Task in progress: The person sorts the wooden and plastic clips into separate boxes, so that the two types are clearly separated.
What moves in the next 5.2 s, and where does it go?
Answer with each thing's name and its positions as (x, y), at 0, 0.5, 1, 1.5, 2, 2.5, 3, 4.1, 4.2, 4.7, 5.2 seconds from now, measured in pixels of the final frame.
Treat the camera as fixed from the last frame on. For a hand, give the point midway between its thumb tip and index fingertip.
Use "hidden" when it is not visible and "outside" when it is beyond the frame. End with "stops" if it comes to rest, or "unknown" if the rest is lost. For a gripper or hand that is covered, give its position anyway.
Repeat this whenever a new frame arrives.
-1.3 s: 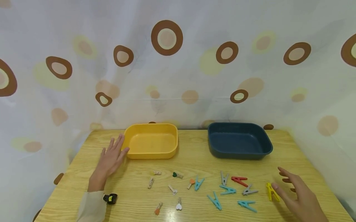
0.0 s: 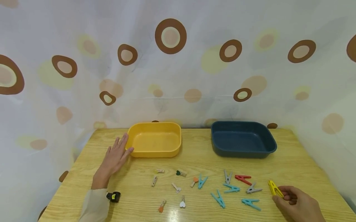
yellow plastic clothespin: (274, 188) (264, 176) (247, 166) (224, 157) (205, 150) (188, 144) (170, 140) (144, 139) (143, 139) (141, 147) (140, 146)
right hand: (275, 187) (267, 176) (251, 168) (230, 160) (212, 152) (195, 146) (178, 141) (152, 138) (151, 139) (148, 140) (152, 138)

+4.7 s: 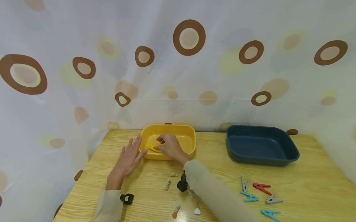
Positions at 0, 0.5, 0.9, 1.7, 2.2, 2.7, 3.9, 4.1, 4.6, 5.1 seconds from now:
light blue plastic clothespin: (270, 214) (270, 214) (270, 214) (270, 214) (270, 214) (270, 214) (270, 214) (271, 214) (270, 213) (259, 200)
right hand: (161, 142) (165, 140) (171, 143) (204, 159) (225, 169) (250, 178) (272, 206) (273, 208) (274, 209) (263, 198)

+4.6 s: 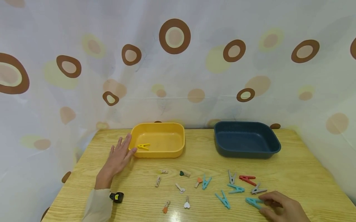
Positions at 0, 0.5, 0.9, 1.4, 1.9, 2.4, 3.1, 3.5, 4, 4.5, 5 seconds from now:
light blue plastic clothespin: (254, 202) (243, 191) (229, 180) (211, 168) (190, 157) (173, 146) (160, 142) (157, 143) (157, 148) stops
right hand: (258, 199) (247, 189) (235, 178) (218, 167) (198, 156) (181, 146) (167, 140) (164, 141) (165, 140) (174, 142) (188, 152)

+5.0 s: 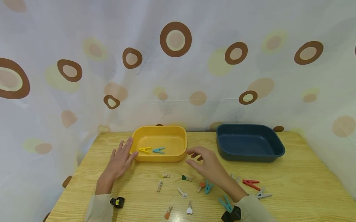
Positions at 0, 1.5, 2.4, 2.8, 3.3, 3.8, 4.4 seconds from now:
gray plastic clothespin: (262, 195) (262, 195) (261, 195) (251, 188) (233, 181) (208, 167) (189, 154)
right hand: (189, 155) (260, 181) (266, 190) (258, 186) (239, 179) (217, 165) (199, 152)

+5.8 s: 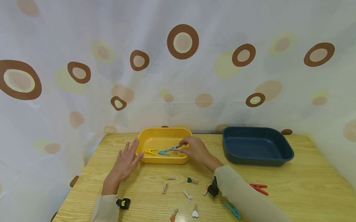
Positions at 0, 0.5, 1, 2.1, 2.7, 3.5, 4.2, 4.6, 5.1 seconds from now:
red plastic clothespin: (259, 187) (259, 187) (259, 187) (259, 187) (259, 188) (254, 185) (225, 168) (216, 165) (206, 162)
right hand: (183, 146) (188, 144) (199, 149) (239, 175) (255, 183) (258, 183) (231, 169) (222, 166) (213, 163)

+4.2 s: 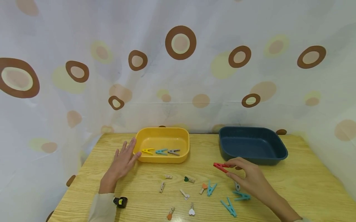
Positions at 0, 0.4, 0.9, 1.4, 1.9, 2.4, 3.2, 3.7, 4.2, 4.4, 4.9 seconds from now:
red plastic clothespin: (221, 166) (212, 163) (203, 161) (193, 158) (183, 155) (173, 150) (155, 139) (149, 137) (150, 142) stops
right hand: (227, 168) (219, 164) (210, 162) (200, 159) (191, 156) (181, 150) (164, 139) (157, 136) (156, 136) (158, 136) (174, 139)

